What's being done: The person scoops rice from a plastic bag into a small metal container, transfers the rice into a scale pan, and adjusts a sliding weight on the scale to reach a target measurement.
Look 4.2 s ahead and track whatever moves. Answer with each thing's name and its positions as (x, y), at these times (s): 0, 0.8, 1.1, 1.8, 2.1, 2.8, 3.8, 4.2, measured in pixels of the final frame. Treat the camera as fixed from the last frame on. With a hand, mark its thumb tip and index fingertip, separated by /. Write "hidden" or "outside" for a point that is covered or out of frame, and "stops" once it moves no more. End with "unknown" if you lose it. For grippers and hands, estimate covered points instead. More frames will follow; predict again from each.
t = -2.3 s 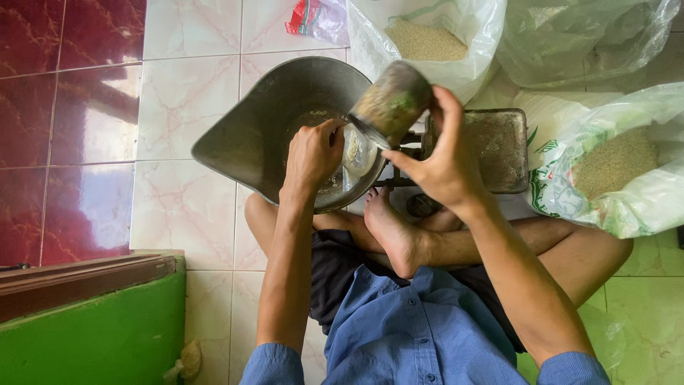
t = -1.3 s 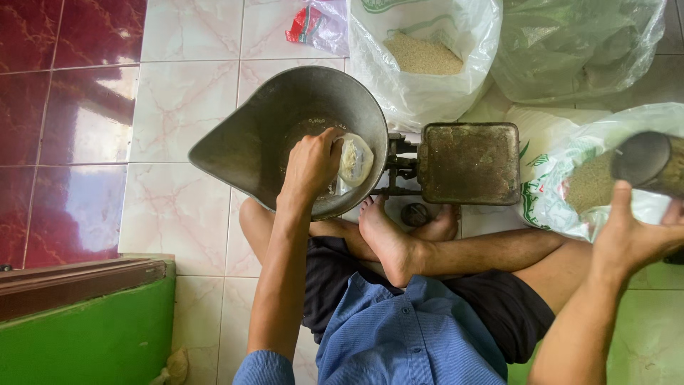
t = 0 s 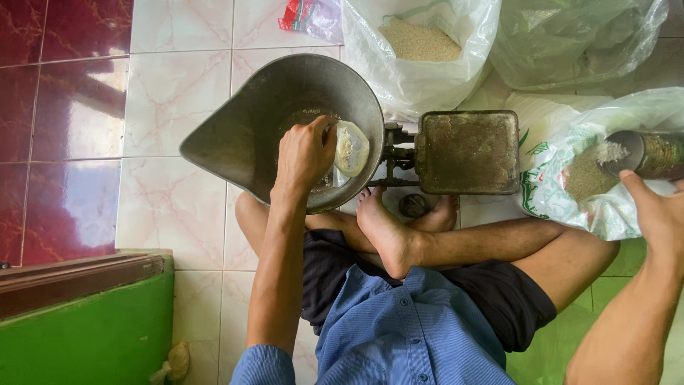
rusty metal can: (648, 156) (522, 125) (405, 109) (403, 127) (637, 161) (607, 156) (615, 142) (463, 108)
left hand: (333, 128)/(333, 131) (328, 131)/(336, 129) (330, 130)/(336, 125) (329, 133)/(334, 129) (338, 152)/(326, 140) (321, 151)/(330, 134) (331, 132)/(323, 148) (333, 135)/(333, 124)
right hand: (625, 172)/(649, 173) (522, 154)/(563, 123) (391, 155)/(448, 98) (385, 169)/(450, 116) (630, 197)/(613, 184) (571, 173)/(647, 154) (610, 160)/(654, 156) (450, 138)/(502, 100)

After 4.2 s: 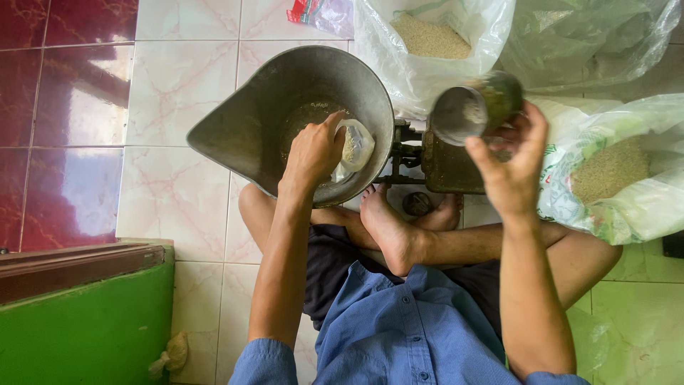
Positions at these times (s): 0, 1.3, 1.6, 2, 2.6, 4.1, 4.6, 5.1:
rusty metal can: (477, 108) (599, 110) (671, 162) (633, 155) (633, 166) (360, 109) (578, 99) (613, 163)
left hand: (342, 131)/(342, 120) (341, 135)/(338, 123) (341, 150)/(344, 159) (355, 155)/(356, 142) (341, 125)/(345, 132) (319, 123)/(317, 146) (339, 128)/(328, 146) (339, 130)/(330, 144)
right hand: (463, 137)/(516, 101) (552, 157)/(648, 136) (659, 182)/(652, 202) (597, 170)/(676, 151) (619, 167)/(668, 173) (369, 150)/(381, 85) (537, 147)/(633, 119) (583, 179)/(648, 164)

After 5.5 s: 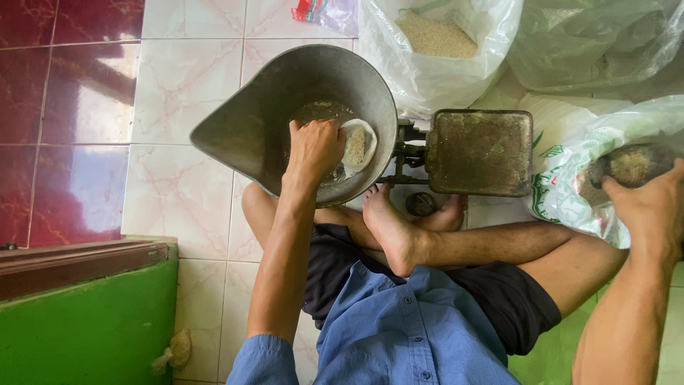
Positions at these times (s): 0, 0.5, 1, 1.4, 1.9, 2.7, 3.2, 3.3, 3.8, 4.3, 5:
rusty metal can: (639, 157) (663, 148) (462, 104) (379, 96) (364, 111) (643, 175) (619, 164) (630, 166) (619, 138) (411, 99) (370, 107)
left hand: (342, 127)/(333, 143) (341, 128)/(333, 142) (339, 131)/(335, 136) (330, 137)/(325, 135) (334, 143)/(325, 147) (340, 136)/(331, 150) (341, 140)/(332, 148) (336, 142)/(331, 147) (340, 130)/(331, 143) (331, 116)/(329, 131) (326, 112)/(323, 126)

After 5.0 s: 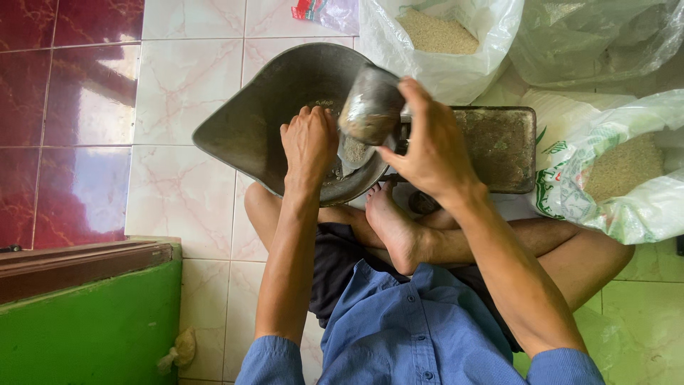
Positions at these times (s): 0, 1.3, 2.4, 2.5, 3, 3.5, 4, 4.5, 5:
rusty metal can: (372, 105) (641, 159) (372, 106) (365, 108) (428, 103) (663, 168) (616, 161) (668, 167) (489, 118)
left hand: (327, 111)/(325, 125) (336, 109)/(328, 129) (329, 102)/(328, 125) (324, 100)/(326, 122) (327, 102)/(328, 120) (344, 146)/(333, 153) (342, 141)/(330, 153) (348, 138)/(334, 151) (340, 114)/(332, 135)
right hand: (381, 148)/(404, 82) (620, 167)/(667, 168) (375, 148)/(403, 78) (372, 150)/(390, 84) (419, 146)/(482, 93) (649, 179)/(665, 195) (587, 180)/(647, 158) (668, 184)/(667, 178) (495, 156)/(533, 104)

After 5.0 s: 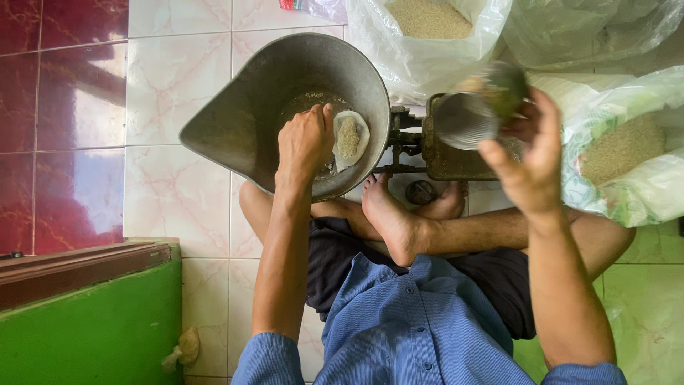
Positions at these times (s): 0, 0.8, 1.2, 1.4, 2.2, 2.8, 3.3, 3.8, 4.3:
rusty metal can: (480, 106) (358, 103) (641, 111) (646, 159) (641, 148) (547, 97) (368, 90) (355, 100) (670, 132)
left hand: (329, 108)/(322, 130) (318, 110)/(314, 126) (330, 129)/(325, 116) (319, 127)/(324, 120) (332, 125)/(322, 121) (326, 113)/(320, 123) (310, 103)/(308, 116) (314, 112)/(311, 127) (349, 145)/(345, 139)
right hand: (487, 146)/(525, 90) (369, 142)/(380, 76) (614, 144)/(662, 142) (627, 171)/(648, 178) (631, 155)/(646, 167) (559, 128)/(591, 87) (368, 137)/(405, 67) (364, 141)/(385, 73) (660, 160)/(661, 192)

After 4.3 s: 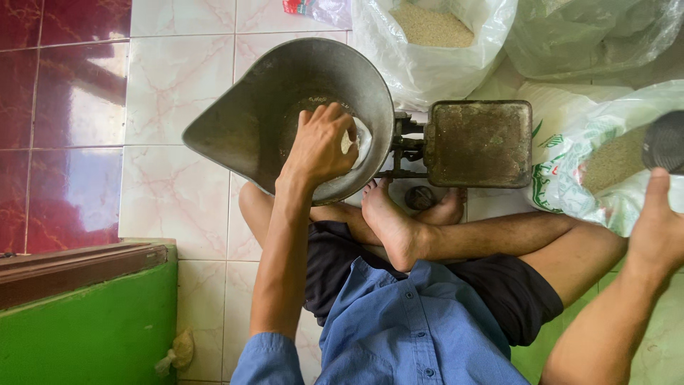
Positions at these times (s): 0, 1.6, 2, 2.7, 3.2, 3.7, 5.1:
rusty metal can: (667, 142) (652, 144) (442, 101) (355, 113) (657, 151) (606, 154) (383, 95)
small clear plastic bag of rice: (356, 141) (353, 147) (350, 146) (347, 154) (353, 144) stops
left hand: (353, 147)/(348, 141) (335, 127)/(328, 133) (332, 114)/(324, 129) (315, 112)/(313, 125) (342, 131)/(331, 135) (337, 132)/(329, 136) (320, 116)/(319, 119)
right hand: (657, 169)/(658, 201) (667, 152)/(659, 150) (446, 138)/(482, 81) (365, 153)/(375, 86) (656, 172)/(656, 186) (582, 167)/(632, 151) (374, 141)/(422, 74)

